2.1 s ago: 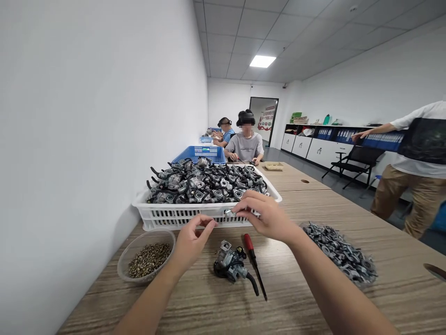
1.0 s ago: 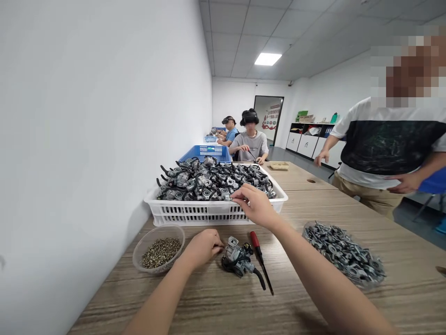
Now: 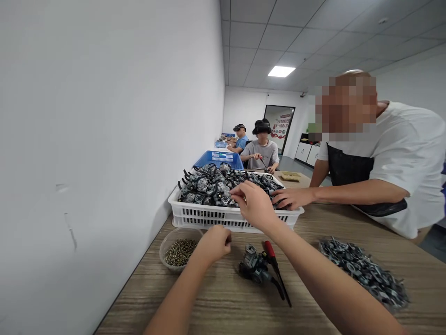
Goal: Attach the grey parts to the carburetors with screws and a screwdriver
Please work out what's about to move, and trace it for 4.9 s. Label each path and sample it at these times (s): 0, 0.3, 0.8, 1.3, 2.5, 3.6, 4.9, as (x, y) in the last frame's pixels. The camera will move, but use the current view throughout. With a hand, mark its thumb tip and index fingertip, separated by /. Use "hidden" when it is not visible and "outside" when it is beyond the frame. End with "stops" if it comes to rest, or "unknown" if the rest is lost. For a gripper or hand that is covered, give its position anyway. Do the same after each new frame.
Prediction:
small grey metal part: (232, 195) (251, 255) (285, 334) outside outside hidden hidden
small brass screw: hidden (238, 254) (277, 329) outside outside hidden hidden
left hand: (226, 244)/(229, 245) (230, 259)/(238, 259) (258, 331)/outside outside unknown
right hand: (235, 195)/(233, 195) (266, 259)/(261, 261) (289, 322)/(292, 328) outside outside unknown

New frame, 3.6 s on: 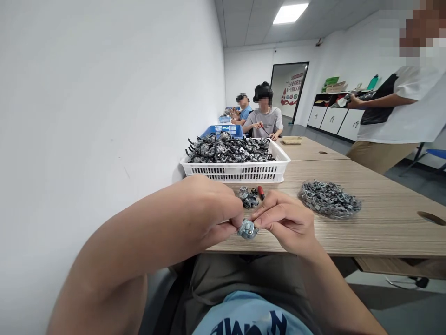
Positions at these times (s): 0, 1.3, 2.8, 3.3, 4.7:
small grey metal part: (247, 229) (248, 236) (270, 236) (267, 238) (247, 176)
small brass screw: hidden (236, 238) (260, 239) (257, 239) hidden
right hand: (256, 222)/(255, 226) (259, 232)/(259, 234) (279, 239)/(280, 240) (280, 247)/(279, 243) (249, 177)/(244, 174)

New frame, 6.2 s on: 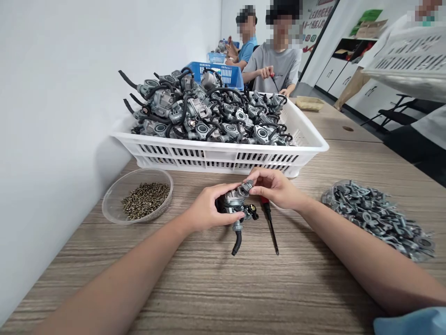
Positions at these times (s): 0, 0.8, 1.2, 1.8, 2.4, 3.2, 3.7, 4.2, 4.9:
small grey metal part: (245, 188) (244, 188) (243, 189) (242, 193) (237, 192) (238, 191) (236, 191) (236, 192) (239, 193)
carburetor with black hose: (234, 205) (235, 204) (234, 204) (232, 206) (233, 206) (235, 213) stops
left hand: (242, 216)/(246, 186) (243, 215)/(246, 186) (241, 212)/(241, 188) (236, 208)/(233, 187) (231, 193)/(231, 192) (237, 193)/(240, 188) (236, 194)/(238, 190) (238, 197)/(240, 191) (240, 198)/(242, 187)
right hand: (249, 192)/(246, 185) (246, 195)/(247, 189) (245, 196)/(245, 188) (242, 201)/(243, 190) (237, 200)/(240, 189) (243, 199)/(243, 193) (243, 200)/(240, 189) (245, 198)/(240, 190) (244, 199)/(247, 192)

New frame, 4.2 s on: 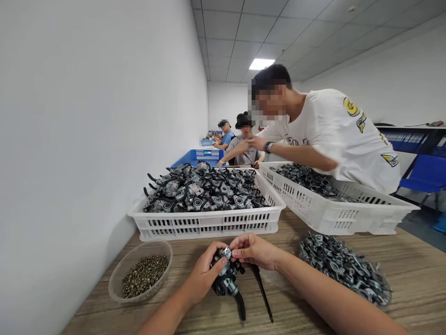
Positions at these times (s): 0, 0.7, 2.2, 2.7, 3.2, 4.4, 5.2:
red-handled screwdriver: (259, 280) (259, 280) (243, 221) (239, 222) (242, 217) (241, 221) (241, 223)
right hand: (233, 256)/(230, 251) (232, 257)/(235, 252) (246, 203)/(250, 198) (238, 206)/(242, 203) (244, 202)/(248, 203) (240, 221)/(239, 213) (242, 225)/(241, 219)

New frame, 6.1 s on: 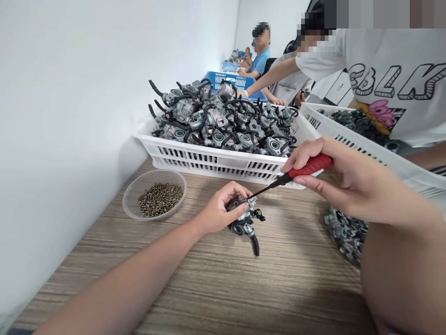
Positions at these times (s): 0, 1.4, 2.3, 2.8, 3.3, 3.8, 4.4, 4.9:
right hand: (295, 180)/(293, 169) (291, 180)/(291, 167) (291, 177)/(292, 170) (291, 176)/(297, 178) (288, 171)/(295, 170) (288, 172)/(288, 170) (288, 172)/(298, 175) (286, 172)/(293, 167)

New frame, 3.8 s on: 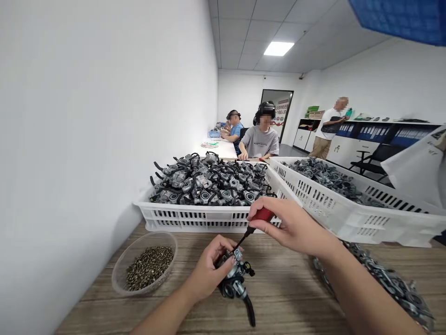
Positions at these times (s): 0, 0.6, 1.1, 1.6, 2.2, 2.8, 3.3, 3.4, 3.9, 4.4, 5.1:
right hand: (251, 223)/(252, 221) (252, 223)/(261, 223) (251, 222)/(257, 217) (251, 225)/(252, 218) (251, 220)/(254, 204) (255, 228)/(249, 217) (259, 226)/(251, 214) (253, 222)/(255, 215) (252, 222)/(258, 219) (252, 228)/(258, 219) (257, 234)/(254, 221)

